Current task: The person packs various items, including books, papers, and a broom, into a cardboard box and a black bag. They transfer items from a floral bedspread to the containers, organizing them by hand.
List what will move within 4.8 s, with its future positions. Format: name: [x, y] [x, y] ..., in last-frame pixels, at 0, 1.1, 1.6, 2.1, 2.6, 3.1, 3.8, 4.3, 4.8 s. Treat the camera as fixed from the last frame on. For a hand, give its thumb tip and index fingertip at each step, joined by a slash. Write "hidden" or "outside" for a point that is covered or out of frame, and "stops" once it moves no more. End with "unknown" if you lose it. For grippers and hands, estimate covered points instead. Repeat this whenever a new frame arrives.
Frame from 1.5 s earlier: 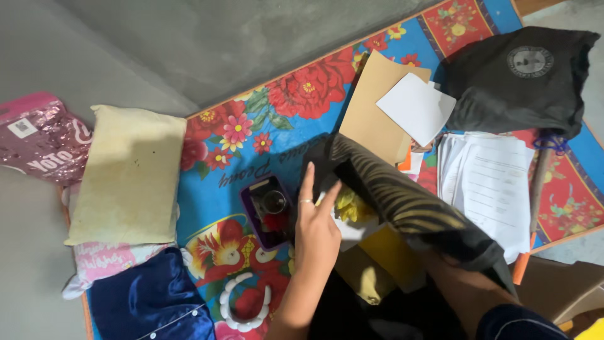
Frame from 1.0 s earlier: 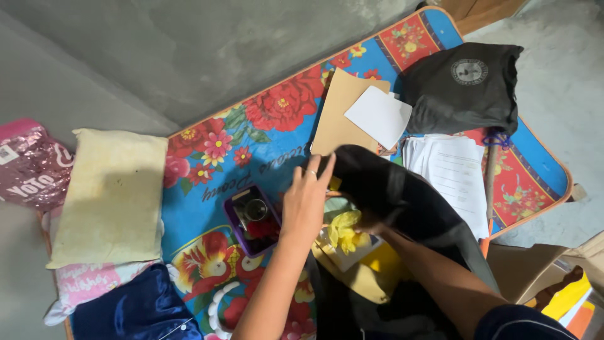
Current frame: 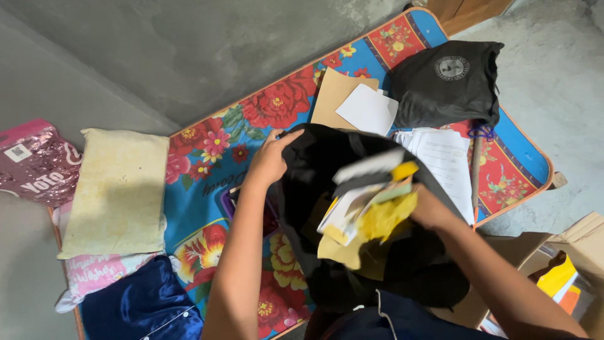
large black tote bag: [368, 217] [352, 231] [358, 229] [351, 213] [358, 203] [364, 208] [364, 212] [359, 208] [365, 216]
bundle of yellow, white and tan papers: [368, 208] [395, 65] [345, 129] [339, 118] stops
tan paper with handwriting: hidden [342, 235] [342, 235] [342, 235] [345, 227] [346, 234] [351, 226] [352, 224] [334, 221]
left hand: [276, 161]/[302, 130] [272, 196]/[294, 179] [269, 189]/[291, 173] [292, 175]/[298, 153] [292, 192]/[301, 160] [291, 190]/[292, 154] [290, 190]/[294, 155] [291, 189]/[295, 155] [289, 185]/[294, 151]
right hand: [391, 203]/[383, 197] [417, 91]/[409, 88] [383, 135]/[379, 130] [340, 198]/[331, 195] [337, 268]/[344, 242] [342, 262]/[341, 247] [343, 248]/[344, 248] [341, 263]/[334, 247] [348, 218]/[352, 219]

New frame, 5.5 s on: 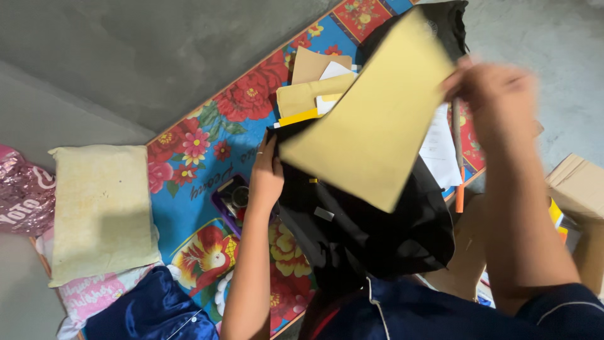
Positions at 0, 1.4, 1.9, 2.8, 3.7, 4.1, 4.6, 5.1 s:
large black tote bag: [363, 217] [354, 200] [351, 198] [373, 200] [373, 202] [368, 200] stops
tan paper with handwriting: [377, 118] [405, 106] [394, 99] stops
small white card: hidden hidden hidden hidden [339, 188] [329, 178] [336, 176] [319, 172]
right hand: [471, 70]/[455, 86] [405, 124]/[402, 125] [330, 192]/[325, 189] [348, 188]/[351, 175] [352, 198]/[353, 194] [344, 190]/[343, 187] [354, 188]/[353, 181] [367, 203]/[362, 203]

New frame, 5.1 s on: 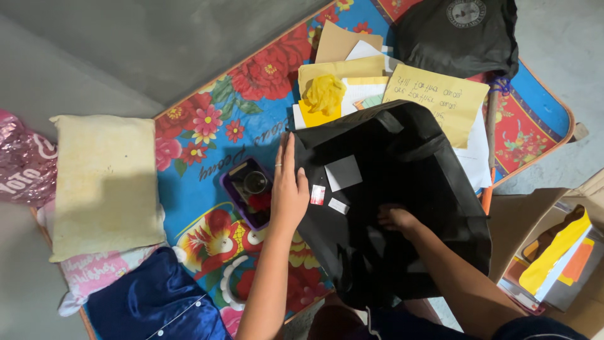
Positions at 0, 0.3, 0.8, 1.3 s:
left hand: [299, 170]/[289, 133] [301, 169]/[300, 145] [245, 197]/[235, 192] [313, 221]/[285, 182]
right hand: [387, 207]/[379, 207] [380, 206]/[373, 204] [361, 180]/[360, 184] [432, 169]/[463, 140]

